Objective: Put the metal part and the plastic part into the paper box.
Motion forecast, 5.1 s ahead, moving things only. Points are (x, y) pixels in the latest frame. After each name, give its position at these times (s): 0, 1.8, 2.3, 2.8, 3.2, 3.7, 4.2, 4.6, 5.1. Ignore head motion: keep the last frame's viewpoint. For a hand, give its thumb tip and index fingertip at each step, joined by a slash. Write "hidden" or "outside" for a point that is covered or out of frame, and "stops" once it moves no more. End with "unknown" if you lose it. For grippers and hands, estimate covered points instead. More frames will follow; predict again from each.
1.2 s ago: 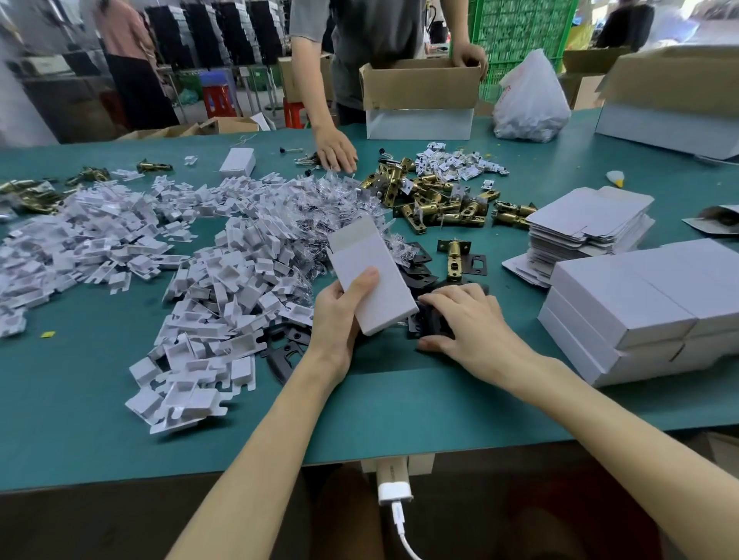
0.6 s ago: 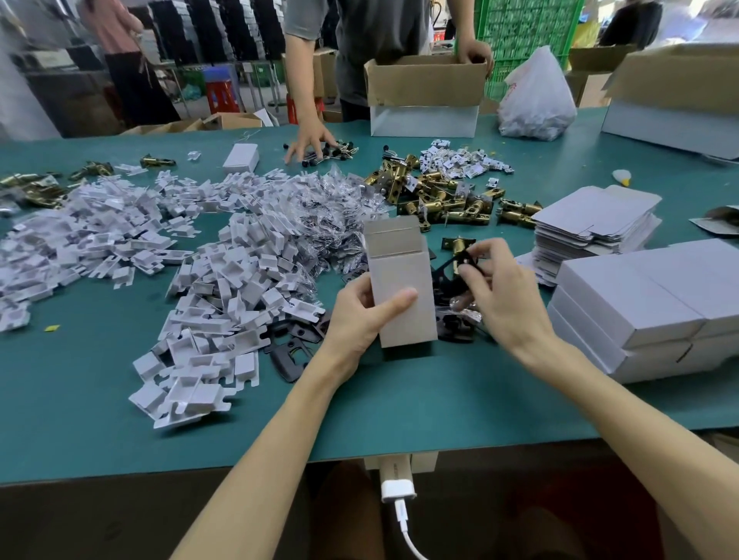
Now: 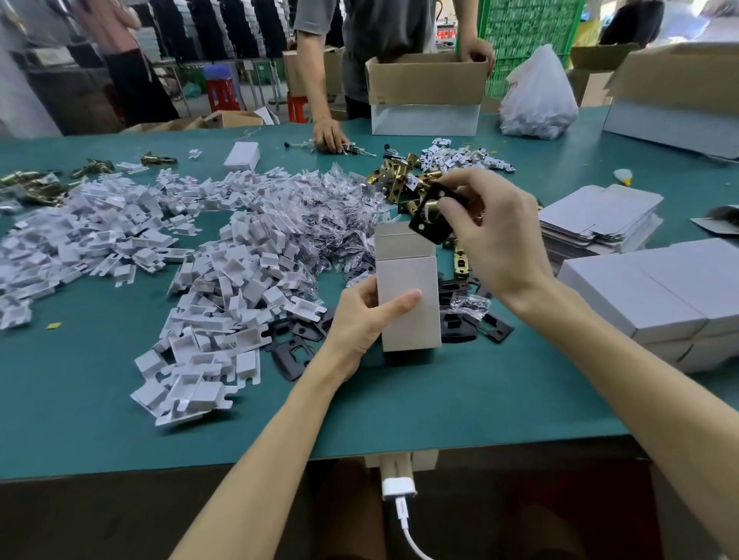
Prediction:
small white plastic part: hidden (309, 259) (412, 240) hidden hidden hidden hidden hidden hidden
black metal strike plate: hidden (450, 306) (450, 306) (450, 306) (450, 306) (444, 297) (434, 206) (411, 227) (388, 248)
right hand: (447, 199)/(442, 184) (306, 273)/(297, 237) (411, 245)/(398, 221) (405, 249)/(404, 239) (449, 259)/(443, 255) (448, 290)/(451, 295) (449, 181)/(430, 205) (409, 240)/(413, 213) (398, 235)/(379, 222)

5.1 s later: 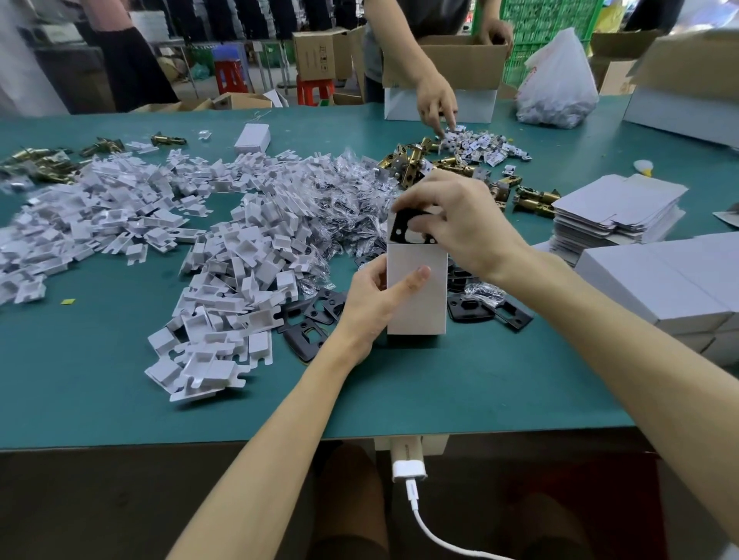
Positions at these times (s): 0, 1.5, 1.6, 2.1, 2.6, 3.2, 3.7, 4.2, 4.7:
small white paper box: (417, 285) (425, 256) (425, 257) (421, 278) (419, 282) (419, 284) (420, 285) (415, 281) (419, 307)
small clear bag of screws: hidden hidden hidden (329, 200) (389, 191) (418, 237) hidden hidden hidden
left hand: (425, 269)/(423, 260) (406, 287)/(409, 285) (416, 279)/(410, 285) (424, 278)/(424, 267) (426, 270)/(419, 262) (426, 272)/(420, 264) (429, 273)/(417, 258) (412, 258)/(383, 219) (406, 260)/(416, 264)
right hand: (415, 218)/(396, 205) (348, 241)/(343, 220) (350, 241)/(344, 224) (352, 203)/(341, 214) (404, 177)/(397, 172) (431, 223)/(409, 235) (426, 240)/(413, 243) (432, 264)/(438, 225) (442, 270)/(436, 268)

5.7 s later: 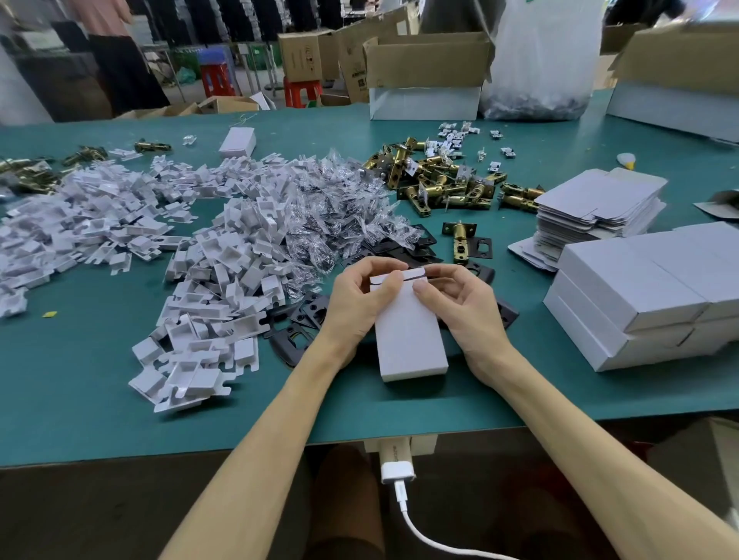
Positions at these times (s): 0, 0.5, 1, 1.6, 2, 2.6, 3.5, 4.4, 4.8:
small white paper box: (409, 326) (401, 321) (418, 326) (418, 326) (422, 323) (424, 327) (422, 327) (551, 333) (582, 351)
left hand: (401, 272)/(403, 270) (388, 269)/(386, 270) (398, 273)/(401, 268) (392, 273)/(401, 270) (407, 283)/(414, 263) (407, 281)/(417, 268) (397, 282)/(405, 273) (385, 268)/(411, 282) (385, 268)/(411, 283)
right hand: (416, 283)/(421, 274) (403, 296)/(410, 275) (417, 288)/(406, 273) (417, 291)/(420, 290) (423, 286)/(428, 285) (423, 286)/(427, 281) (417, 281)/(423, 281) (522, 344)/(538, 317) (486, 328)/(474, 273)

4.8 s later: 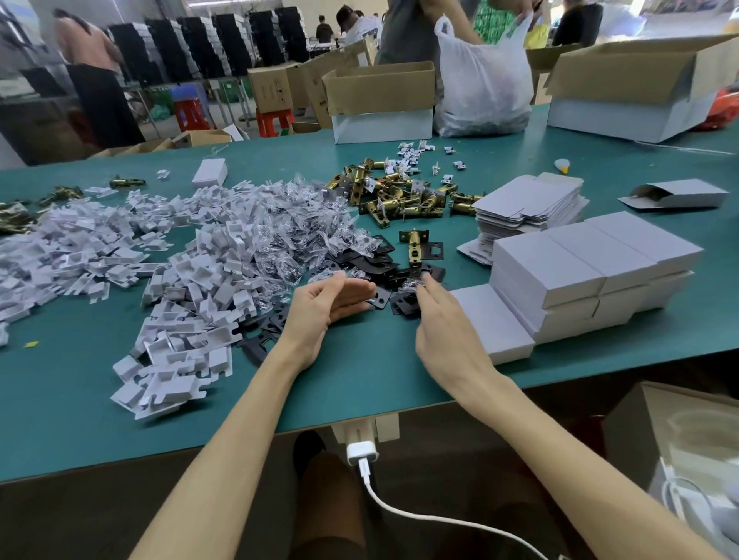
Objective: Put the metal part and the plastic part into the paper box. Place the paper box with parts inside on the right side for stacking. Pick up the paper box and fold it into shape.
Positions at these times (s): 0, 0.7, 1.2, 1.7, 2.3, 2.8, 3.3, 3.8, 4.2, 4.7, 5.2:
small white paper box: (491, 321) (528, 311) (555, 305) (546, 305) stops
white foldable paper box blank: (523, 195) (523, 195) (523, 195) (519, 195) (386, 216) (335, 278) (326, 280) (324, 284) (320, 285) (323, 286) (315, 286)
stack of closed white boxes: (593, 272) (613, 265) (640, 255) (607, 255) stops
left hand: (342, 273)/(367, 285) (347, 277)/(369, 288) (349, 276)/(370, 288) (349, 275)/(370, 287) (345, 272)/(367, 285) (333, 265)/(338, 264) (339, 275)/(336, 246) (332, 277)/(336, 255) (328, 277)/(334, 257) (337, 277)/(344, 256) (300, 253)/(329, 261)
right hand: (433, 317)/(419, 271) (489, 326)/(457, 299) (487, 300)/(475, 286) (490, 224)/(502, 220) (424, 200)/(415, 211) (382, 294)/(386, 268) (371, 295)/(379, 272) (367, 294)/(380, 272) (372, 302)/(373, 275) (361, 291)/(369, 277) (342, 311)/(350, 286)

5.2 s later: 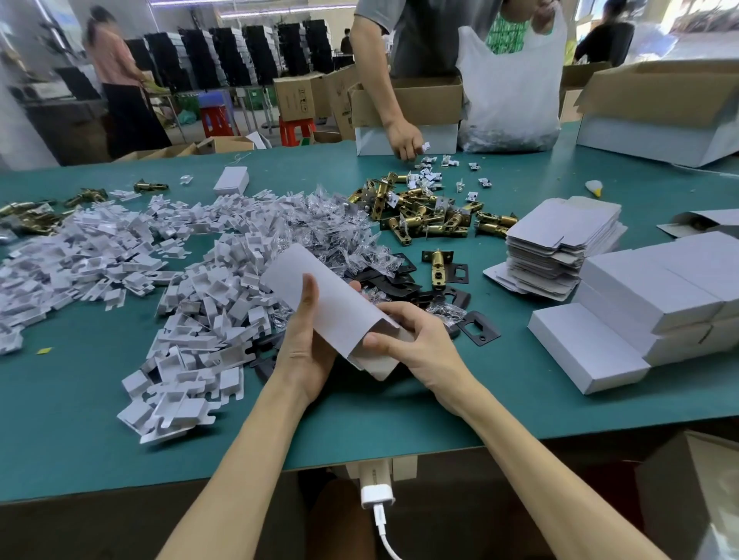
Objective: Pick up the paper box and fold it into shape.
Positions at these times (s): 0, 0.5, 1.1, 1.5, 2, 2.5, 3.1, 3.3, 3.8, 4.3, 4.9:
white foldable paper box blank: (335, 309) (361, 304) (372, 313) (376, 321) (380, 321) (388, 325) (387, 331) (388, 336) (381, 349) (381, 357) (388, 355)
left hand: (322, 277)/(350, 283) (325, 276)/(357, 286) (358, 300)/(370, 299) (354, 301)/(369, 303) (368, 301)/(345, 273) (370, 304)/(368, 280) (369, 302)/(374, 278) (368, 302)/(378, 289) (358, 297)/(379, 306) (354, 299)/(369, 299) (373, 308)/(379, 292)
right hand: (362, 339)/(371, 311) (391, 308)/(388, 331) (397, 305)/(400, 340) (397, 301)/(412, 349) (394, 302)/(399, 338) (402, 292)/(405, 269) (399, 302)/(402, 285) (398, 304)/(397, 292) (399, 301)/(395, 318) stops

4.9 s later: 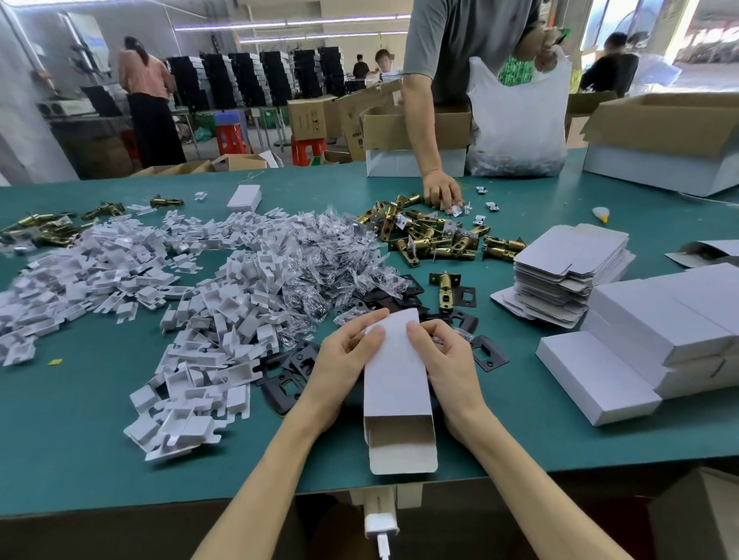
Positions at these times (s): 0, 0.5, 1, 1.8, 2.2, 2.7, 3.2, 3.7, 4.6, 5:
white foldable paper box blank: (396, 379) (398, 377) (403, 384) (359, 325) (399, 309) (415, 320) (412, 321) (405, 315) (396, 332) (393, 337)
left hand: (381, 330)/(387, 314) (382, 330)/(384, 306) (380, 327)/(393, 326) (308, 304)/(323, 302) (360, 321)/(349, 300) (378, 330)/(373, 305) (361, 325)/(360, 321) (344, 318)/(359, 311) (333, 321)/(345, 313) (335, 315)/(359, 309)
right hand: (408, 325)/(406, 340) (407, 323)/(403, 333) (411, 324)/(404, 334) (391, 329)/(388, 326) (428, 315)/(445, 314) (444, 309)/(440, 309) (429, 313)/(435, 306) (406, 334)/(410, 331) (387, 353)/(397, 333) (382, 357)/(391, 334)

